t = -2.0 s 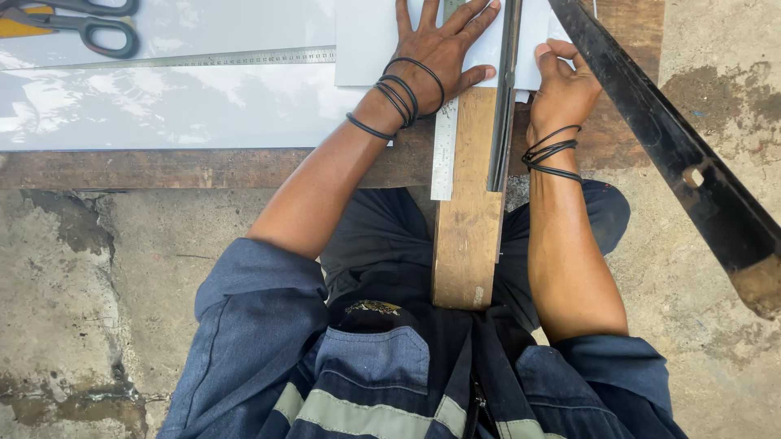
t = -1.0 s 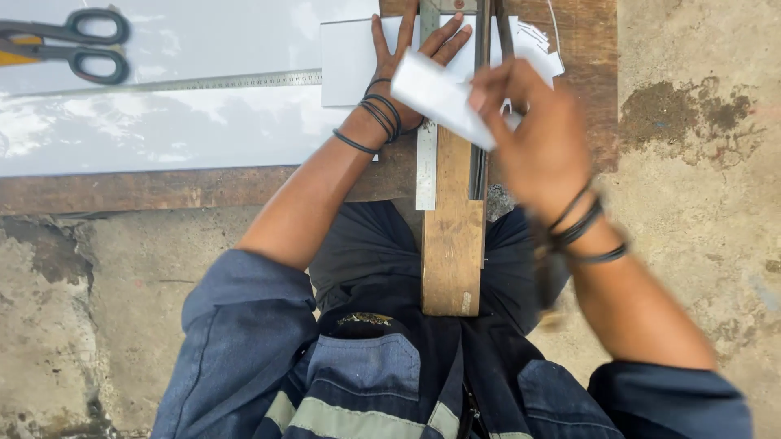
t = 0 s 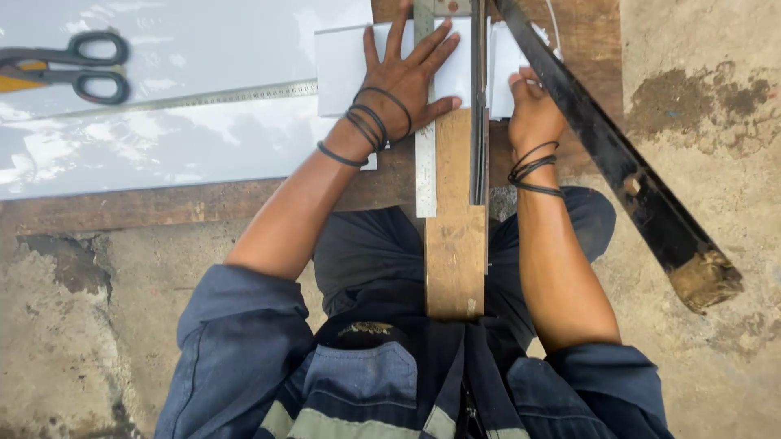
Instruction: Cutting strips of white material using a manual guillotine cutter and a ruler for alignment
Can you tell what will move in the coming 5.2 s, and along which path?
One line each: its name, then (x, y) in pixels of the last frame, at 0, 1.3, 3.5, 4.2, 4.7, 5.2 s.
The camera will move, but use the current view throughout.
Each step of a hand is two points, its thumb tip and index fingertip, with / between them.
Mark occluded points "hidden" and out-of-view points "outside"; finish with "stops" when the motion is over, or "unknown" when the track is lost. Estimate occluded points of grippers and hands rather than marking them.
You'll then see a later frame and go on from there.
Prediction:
wide white sheet piece: (409, 68) (426, 65) (434, 63) (435, 64) (439, 59) (441, 59)
left hand: (460, 102)/(457, 36) (466, 96)/(463, 37) (467, 88)/(462, 21) (470, 89)/(465, 30) stops
right hand: (520, 85)/(522, 75) (499, 76)/(519, 65) unknown

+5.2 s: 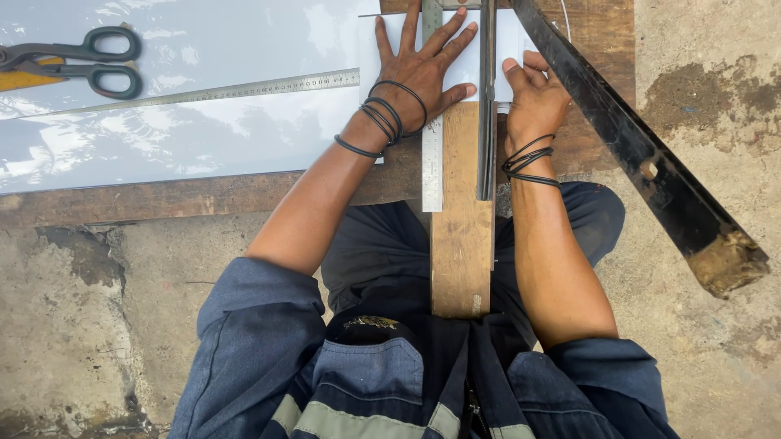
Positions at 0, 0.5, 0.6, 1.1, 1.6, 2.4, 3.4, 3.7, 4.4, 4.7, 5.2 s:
black guillotine blade lever: (625, 137) (625, 137) (625, 137) (625, 137) (580, 147) (607, 133) stops
narrow white template strip: (512, 49) (509, 47) (510, 46) (510, 46) outside outside (514, 47) (507, 47) stops
right hand: (512, 68)/(527, 56) (515, 71)/(524, 56) (515, 70)/(523, 56) (514, 68)/(528, 53) (532, 6)/outside outside (518, 65)/(528, 50) (509, 65)/(519, 55) (515, 65)/(528, 49) (513, 63)/(523, 51) (512, 60)/(520, 53)

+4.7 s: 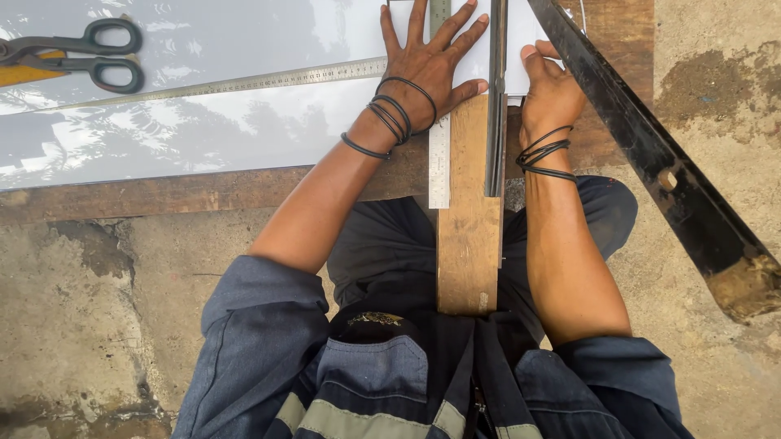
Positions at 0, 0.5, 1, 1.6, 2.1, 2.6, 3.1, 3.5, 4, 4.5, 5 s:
black guillotine blade lever: (642, 143) (642, 143) (604, 144) (623, 137) (631, 139) (631, 139) (631, 139) (631, 139) (631, 139) (584, 150) (520, 166)
wide white sheet piece: (466, 46) (465, 48) (461, 47) (454, 50) (460, 52) (465, 53) (475, 50) (484, 51) (485, 48) (477, 46) (472, 44)
narrow white template strip: (522, 39) (521, 40) (553, 17) (603, 27) (542, 56) (529, 47) (520, 44) (519, 45) (519, 42) (498, 71) (469, 112)
right hand: (532, 59)/(542, 46) (531, 55)/(540, 48) outside (579, 4)/outside (560, 60)/(561, 52) (532, 66)/(542, 45) (520, 62)/(535, 50) (527, 64)/(538, 49) (527, 64)/(537, 49) unknown

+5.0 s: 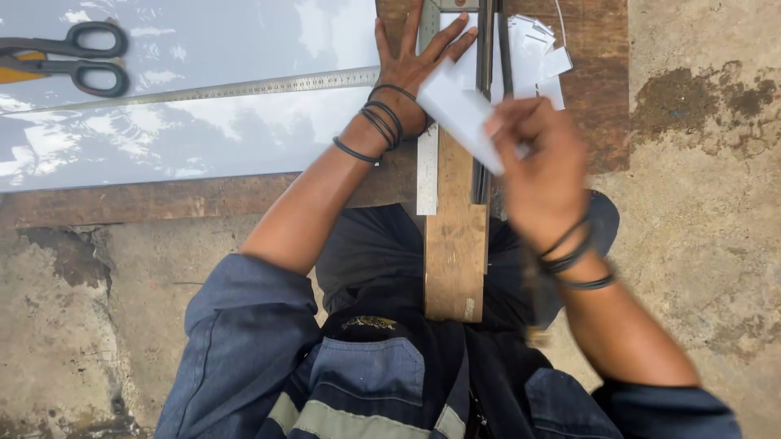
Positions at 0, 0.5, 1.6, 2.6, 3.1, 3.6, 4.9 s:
black guillotine blade lever: (515, 165) (625, 141) (625, 141) (625, 141) (508, 157) (629, 160) (629, 160)
wide white sheet piece: (464, 54) (470, 55) (470, 56) (474, 63) (462, 74) (464, 68) (480, 66)
narrow white template strip: (464, 116) (535, 60) (508, 53) (565, 13) (453, 176) outside (512, 61)
left hand: (476, 92)/(470, 28) (467, 86)/(468, 25) (476, 89)/(475, 28) (464, 102)/(466, 38) (466, 109)/(466, 42) (469, 101)/(461, 36) (466, 96)/(464, 32)
right hand: (499, 118)/(505, 102) (546, 64)/(557, 57) (517, 73)/(530, 55) (565, 48)/(580, 30) (472, 179)/(478, 167) outside (517, 81)/(529, 65)

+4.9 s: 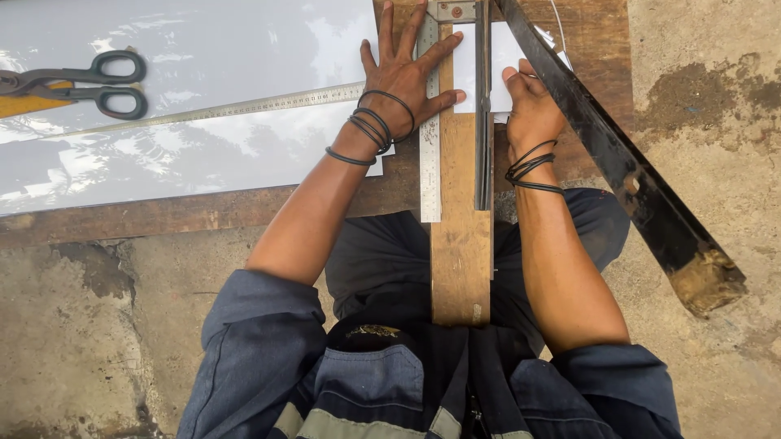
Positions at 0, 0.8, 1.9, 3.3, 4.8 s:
wide white sheet piece: (476, 67) (477, 72) (468, 69) (498, 63) (517, 66)
narrow white template strip: (508, 61) (582, 23) (523, 63) (515, 59) (536, 64)
left hand: (463, 97)/(458, 34) (464, 102)/(460, 33) (459, 94)/(456, 37) (471, 7)/(458, 9) (535, 22)/(537, 18)
right hand: (513, 80)/(524, 64) (584, 12)/(595, 5) (537, 71)/(540, 63) (513, 77)/(528, 71) (536, 90)/(557, 85)

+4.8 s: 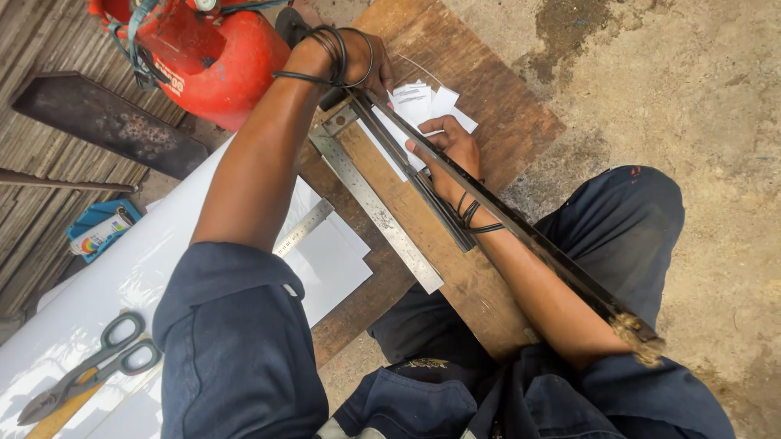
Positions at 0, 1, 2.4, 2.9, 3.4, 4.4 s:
black guillotine blade lever: (494, 205) (494, 205) (494, 205) (494, 205) (494, 205) (323, 319)
wide white sheet piece: (388, 140) (398, 141) (404, 148) (405, 148) (406, 153) hidden
narrow white template strip: (400, 129) (409, 132) (414, 142) (415, 141) (440, 112) (266, 335)
left hand: (381, 104)/(382, 99) (383, 114)/(396, 105) (389, 115)/(403, 115) (388, 113)/(404, 114) (344, 136)/(332, 117) (330, 208)/(303, 187)
right hand: (410, 148)/(423, 134) (417, 154)/(426, 144) (430, 160)/(429, 154) (428, 160)/(430, 155) (460, 132)/(463, 117) (303, 331)/(304, 310)

